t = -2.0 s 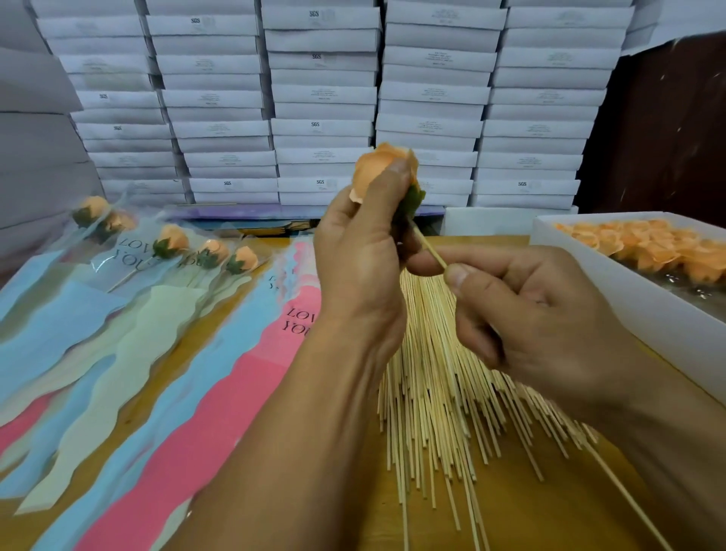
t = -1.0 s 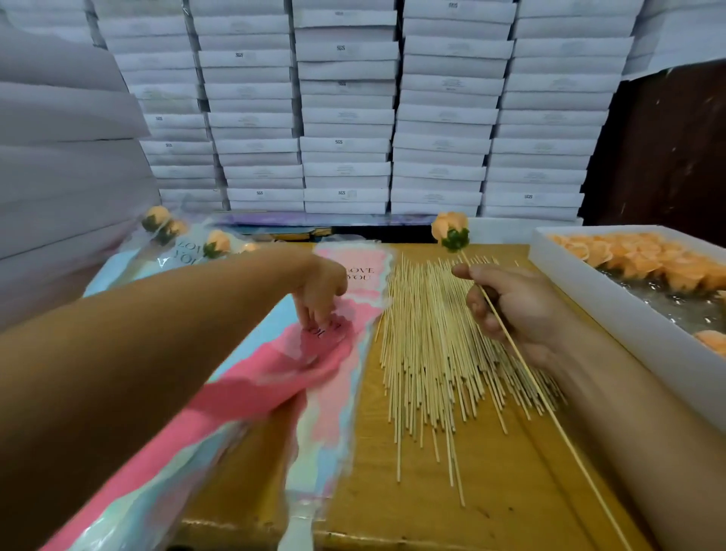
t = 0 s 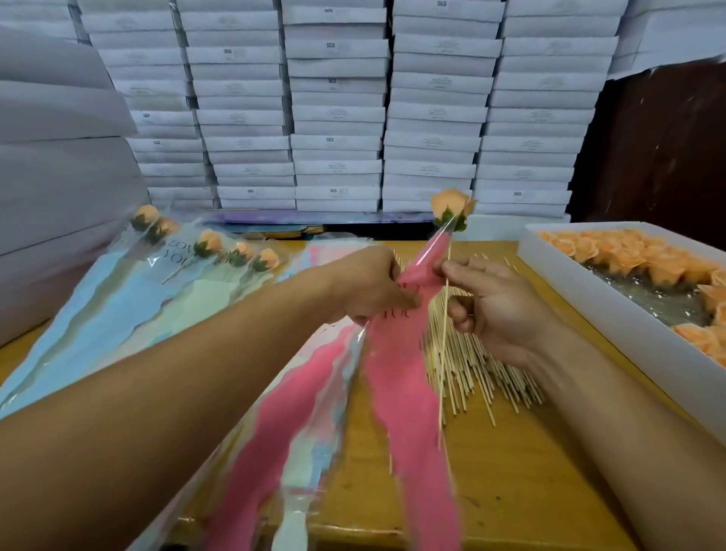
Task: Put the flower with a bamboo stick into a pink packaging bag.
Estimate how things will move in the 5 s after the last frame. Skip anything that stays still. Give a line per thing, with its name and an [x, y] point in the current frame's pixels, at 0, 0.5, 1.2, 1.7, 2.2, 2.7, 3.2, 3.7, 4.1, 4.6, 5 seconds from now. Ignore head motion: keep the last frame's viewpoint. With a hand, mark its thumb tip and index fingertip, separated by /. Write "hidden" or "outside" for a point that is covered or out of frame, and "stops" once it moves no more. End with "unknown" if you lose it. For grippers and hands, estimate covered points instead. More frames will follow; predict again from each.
orange flower head: [451, 209] [466, 234] [455, 244] [449, 245] [443, 201] [453, 191] [435, 197] [403, 200] [399, 217] [408, 237] [423, 265]
bamboo stick: [442, 347] [443, 382] [475, 388] [500, 390] [484, 279] [439, 278] [432, 281] [428, 331] [433, 336] [439, 353] [440, 374]
pink LOVE YOU packaging bag: [408, 403] [404, 393] [461, 400] [444, 404] [432, 407] [418, 412] [412, 402] [434, 377] [436, 377] [444, 373] [443, 377]
left hand: [420, 303]/[399, 295] [434, 251]/[436, 256] [408, 276]/[396, 227] [402, 286]/[392, 291] [415, 314]/[418, 320] [421, 341]/[431, 344] [421, 336]/[430, 336] [418, 305]/[414, 308] [413, 286]/[417, 284] [416, 288]/[424, 284] [433, 292]/[422, 304]
right hand: [439, 267]/[430, 270] [452, 269]/[443, 272] [454, 283]/[443, 290] [460, 283]/[443, 288] [454, 234]/[438, 231] [444, 229]/[435, 227] [432, 233]/[425, 233] [402, 250]/[397, 255] [408, 273]/[391, 262] [457, 222]/[418, 264] [429, 238]/[415, 244]

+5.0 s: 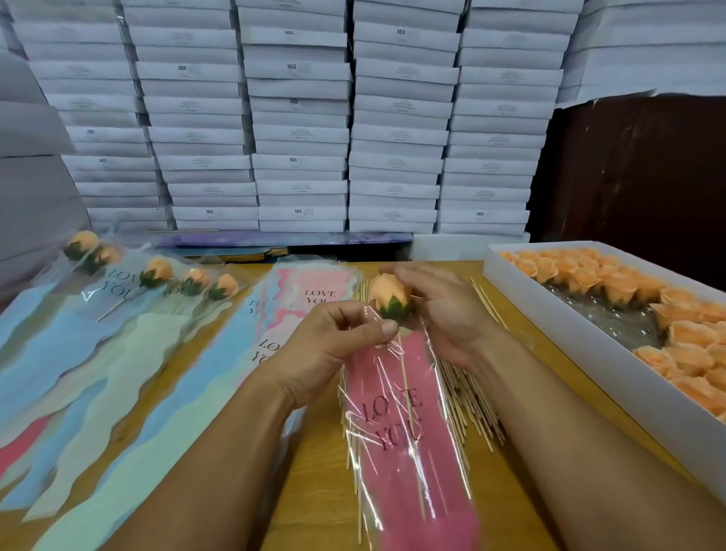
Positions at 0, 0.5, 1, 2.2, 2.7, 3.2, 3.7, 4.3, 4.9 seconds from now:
orange flower head: [389, 295] [382, 304] [386, 332] [345, 309] [373, 271] [385, 253] [263, 203] [119, 239] [122, 247]
bamboo stick: [411, 415] [385, 419] [398, 449] [408, 389] [402, 356] [388, 336] [234, 277] [79, 301] [90, 298]
pink LOVE YOU packaging bag: [408, 460] [395, 469] [409, 488] [453, 450] [430, 428] [390, 417] [162, 395] outside outside
left hand: [400, 327]/[389, 338] [399, 326]/[374, 323] [383, 306]/[370, 324] [336, 285]/[330, 293] [341, 289]/[309, 320] [383, 351]/[366, 336] [216, 291]/[217, 273] [56, 311]/[38, 290] [149, 273]/[88, 242]
right hand: [395, 266]/[380, 272] [382, 297]/[378, 301] [374, 276]/[369, 316] [373, 365]/[375, 371] [379, 326]/[377, 327] [376, 302]/[369, 304] [382, 290]/[366, 310] [384, 297]/[373, 311] [416, 289]/[409, 292]

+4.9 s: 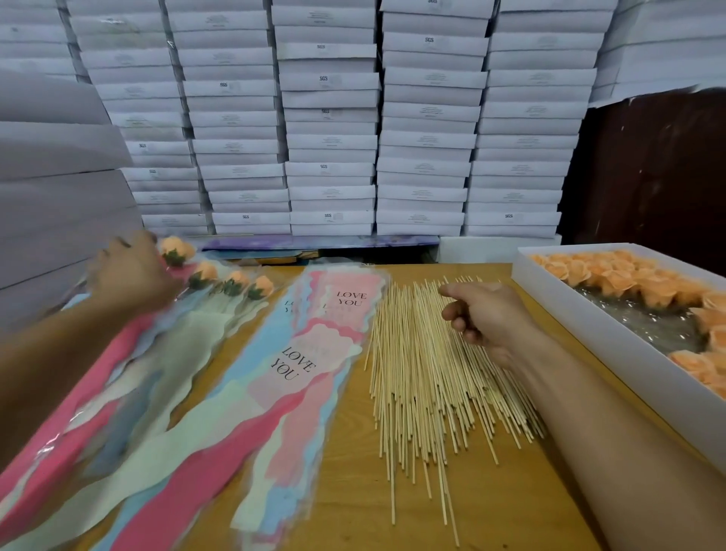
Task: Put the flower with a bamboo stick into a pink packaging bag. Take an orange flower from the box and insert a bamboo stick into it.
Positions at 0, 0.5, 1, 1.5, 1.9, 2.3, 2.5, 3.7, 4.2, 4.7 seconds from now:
pink LOVE YOU packaging bag: [79, 392] [171, 293] stops
orange flower head: hidden hidden hidden hidden hidden hidden [625, 281] [405, 306] [410, 303] [402, 290]
left hand: [199, 274]/[148, 247] [403, 272]/[386, 261] [422, 305]/[416, 296] [422, 309]/[417, 300] [431, 314]/[427, 304] [435, 316]/[431, 306] [436, 316]/[432, 308] [427, 303]/[397, 295] [429, 303]/[412, 294] [414, 289]/[415, 299]
right hand: [444, 290]/[438, 293] [444, 290]/[437, 293] [442, 296]/[437, 297] [563, 265]/[567, 272] [596, 283]/[637, 285] [599, 285]/[620, 277] [626, 283]/[630, 277] [445, 328]/[466, 334] [461, 324]/[463, 335] [479, 302]/[469, 291]

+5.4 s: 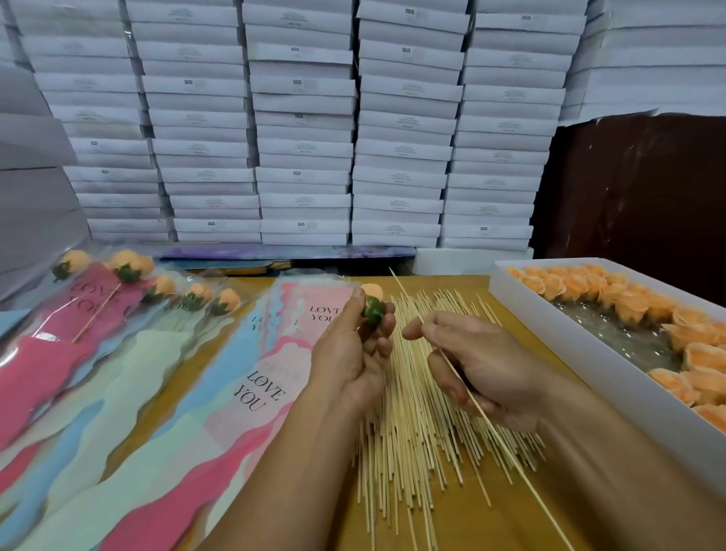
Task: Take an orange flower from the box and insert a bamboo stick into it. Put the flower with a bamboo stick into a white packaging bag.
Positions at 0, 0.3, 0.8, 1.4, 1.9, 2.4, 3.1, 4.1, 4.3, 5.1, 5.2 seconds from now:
orange flower head: [371, 303] [361, 302] [363, 301] [365, 299] [370, 297] [371, 296] [375, 315] [417, 303] stops
bamboo stick: [476, 407] [457, 413] [491, 445] [494, 448] [495, 450] [498, 450] [488, 455] [521, 449] stops
white LOVE YOU packaging bag: [165, 460] [165, 460] [165, 460] [165, 460] [165, 460] [165, 460] [165, 460] [165, 460] [164, 458] [164, 448] [158, 445]
left hand: [367, 293]/[380, 301] [358, 288]/[373, 302] [359, 288]/[372, 302] [363, 288]/[371, 301] [367, 288]/[374, 300] [371, 287]/[369, 295] [379, 304]/[366, 312] [341, 360]/[340, 355] [297, 334]/[298, 334] [268, 361]/[240, 347] [262, 353]/[237, 329]
right hand: [424, 327]/[400, 337] [428, 363]/[390, 333] [416, 364]/[376, 335] [398, 342]/[374, 309] [397, 339]/[377, 306] [402, 338]/[384, 306] [403, 345]/[380, 332] [436, 332]/[422, 332] [432, 332]/[418, 333] stops

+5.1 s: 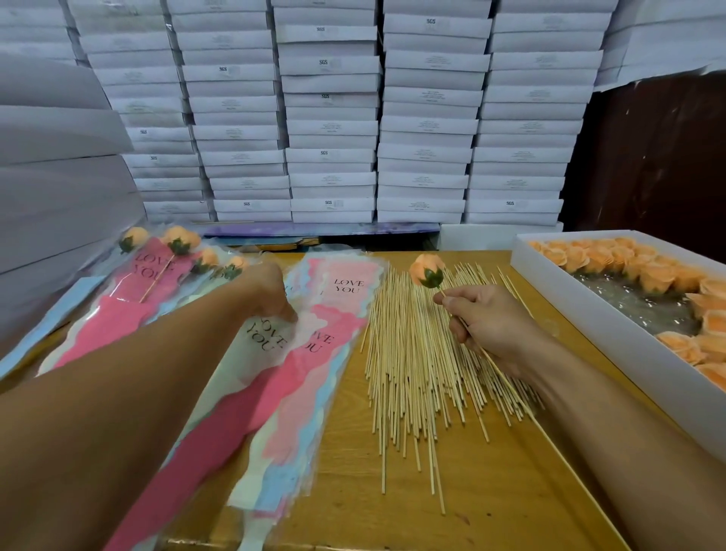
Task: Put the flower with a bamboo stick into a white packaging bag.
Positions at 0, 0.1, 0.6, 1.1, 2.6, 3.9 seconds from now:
orange flower head: [428, 270] [428, 271] [442, 245] [412, 264] [408, 277] [482, 170]
bamboo stick: [522, 403] [520, 402] [454, 401] [471, 396] [495, 397] [442, 258]
white LOVE YOU packaging bag: [216, 386] [211, 384] [363, 409] [398, 406] [439, 414] [361, 440]
left hand: [299, 321]/[275, 308] [293, 314]/[272, 294] [366, 299]/[374, 310] [402, 292]/[380, 281] [385, 319]/[387, 308] [400, 335]/[404, 330]
right hand: [443, 299]/[431, 298] [443, 297]/[431, 298] [440, 290]/[434, 298] [424, 313]/[419, 323] [434, 321]/[431, 334] [467, 209]/[453, 206]

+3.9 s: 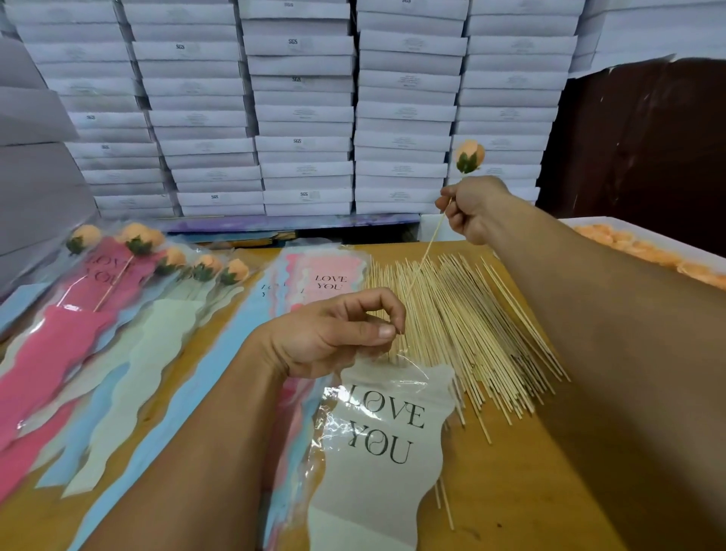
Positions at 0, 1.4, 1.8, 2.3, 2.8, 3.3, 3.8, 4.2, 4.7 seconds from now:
orange flower head: [468, 157] [416, 231] [416, 236] [416, 245] [414, 277] [402, 297] [368, 276] [373, 251] [403, 239]
bamboo stick: [429, 250] [418, 362] [414, 364] [448, 367] [437, 388] [413, 379] hidden hidden hidden
white LOVE YOU packaging bag: [372, 477] [422, 428] [418, 429] [439, 432] [428, 433] [396, 423] [428, 415] [438, 394] [417, 385]
left hand: [395, 337]/[399, 332] [384, 290]/[383, 281] [397, 295]/[392, 288] [395, 294]/[394, 288] [389, 289]/[390, 284] [375, 266]/[374, 263] [329, 259]/[335, 255] [331, 244]/[299, 233] [391, 292]/[369, 332]
right hand: [453, 199]/[439, 196] [431, 231]/[404, 268] [411, 267]/[400, 275] [418, 245]/[407, 263] [438, 223]/[398, 261] [427, 242]/[410, 276] [390, 331]/[395, 347] [396, 328]/[394, 332] [396, 304]/[393, 307]

